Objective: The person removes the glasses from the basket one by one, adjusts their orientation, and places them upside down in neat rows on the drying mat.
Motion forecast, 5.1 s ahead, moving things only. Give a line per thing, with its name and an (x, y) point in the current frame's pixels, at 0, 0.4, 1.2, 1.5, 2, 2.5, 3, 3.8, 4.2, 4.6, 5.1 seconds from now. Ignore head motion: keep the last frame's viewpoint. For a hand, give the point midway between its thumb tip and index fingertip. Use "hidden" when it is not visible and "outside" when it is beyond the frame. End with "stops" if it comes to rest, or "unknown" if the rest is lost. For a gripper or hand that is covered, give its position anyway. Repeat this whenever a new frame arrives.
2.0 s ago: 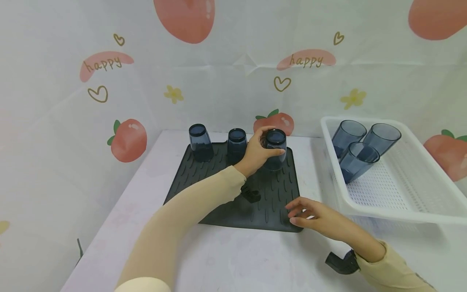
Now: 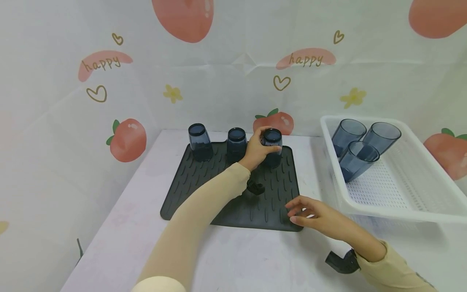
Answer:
right hand: (287, 215) (286, 215) (286, 215) (286, 215) (286, 215) (288, 212) (299, 194) (355, 139) (370, 128) (374, 125) (373, 129)

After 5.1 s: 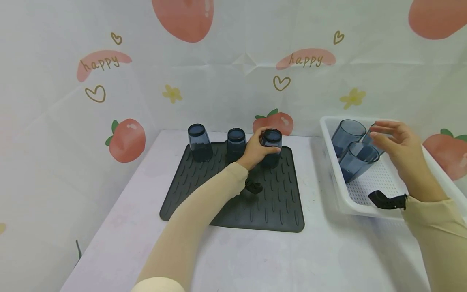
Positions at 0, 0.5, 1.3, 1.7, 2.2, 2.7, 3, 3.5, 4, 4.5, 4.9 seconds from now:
blue translucent glass: (357, 162) (357, 162) (357, 162) (357, 162) (357, 162) (356, 162) (356, 162) (357, 164) (359, 166) (362, 161) (367, 155)
right hand: (373, 130) (371, 136) (363, 140) (361, 144) (357, 148) (356, 150) (356, 150) (357, 153) (360, 155) (366, 150) (369, 145)

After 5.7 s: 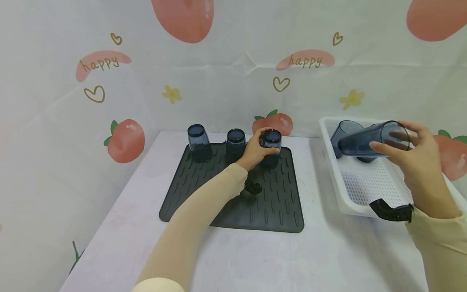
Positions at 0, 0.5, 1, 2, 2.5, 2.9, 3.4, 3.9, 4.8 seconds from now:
blue translucent glass: (373, 140) (365, 139) (350, 145) (326, 161) (320, 165) (318, 167) (313, 170) (307, 175) (296, 183)
left hand: (273, 139) (273, 139) (273, 139) (274, 138) (272, 134) (270, 137) (273, 158) (278, 173) (280, 186)
right hand: (386, 132) (384, 133) (368, 142) (340, 158) (332, 161) (329, 162) (326, 165) (319, 170) (308, 177)

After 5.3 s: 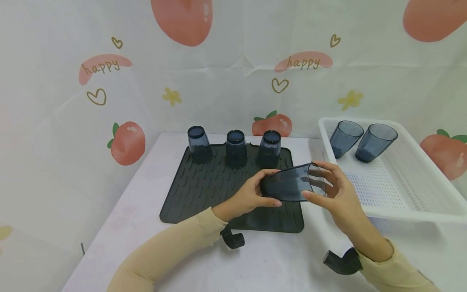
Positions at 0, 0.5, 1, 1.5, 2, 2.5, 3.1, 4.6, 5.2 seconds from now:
blue translucent glass: (293, 183) (291, 183) (288, 185) (283, 182) (277, 185) (268, 184) (253, 182) (202, 172) (190, 174)
left hand: (280, 188) (278, 188) (273, 188) (265, 177) (262, 172) (257, 168) (248, 165) (196, 160) (184, 163)
right hand: (306, 178) (304, 177) (302, 177) (300, 185) (293, 192) (296, 196) (295, 206) stops

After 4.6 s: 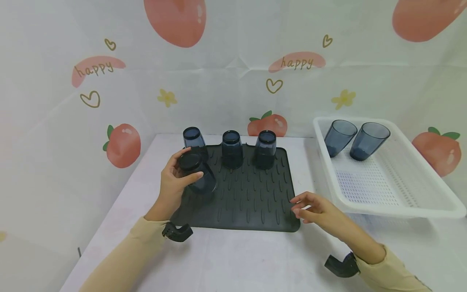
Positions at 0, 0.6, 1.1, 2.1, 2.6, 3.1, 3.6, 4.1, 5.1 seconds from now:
blue translucent glass: (198, 173) (186, 175) (184, 178) stops
left hand: (192, 161) (180, 164) (179, 166) stops
right hand: (292, 208) (293, 208) (293, 208) (293, 208) (292, 208) (293, 206) (301, 188) (319, 153) (373, 96)

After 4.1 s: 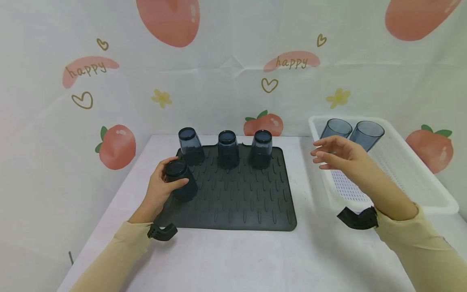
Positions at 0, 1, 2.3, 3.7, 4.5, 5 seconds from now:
blue translucent glass: (364, 138) (364, 138) (364, 138) (362, 140) (362, 145) (365, 148)
right hand: (315, 152) (367, 95) (376, 119) (371, 128) (369, 136) (372, 137)

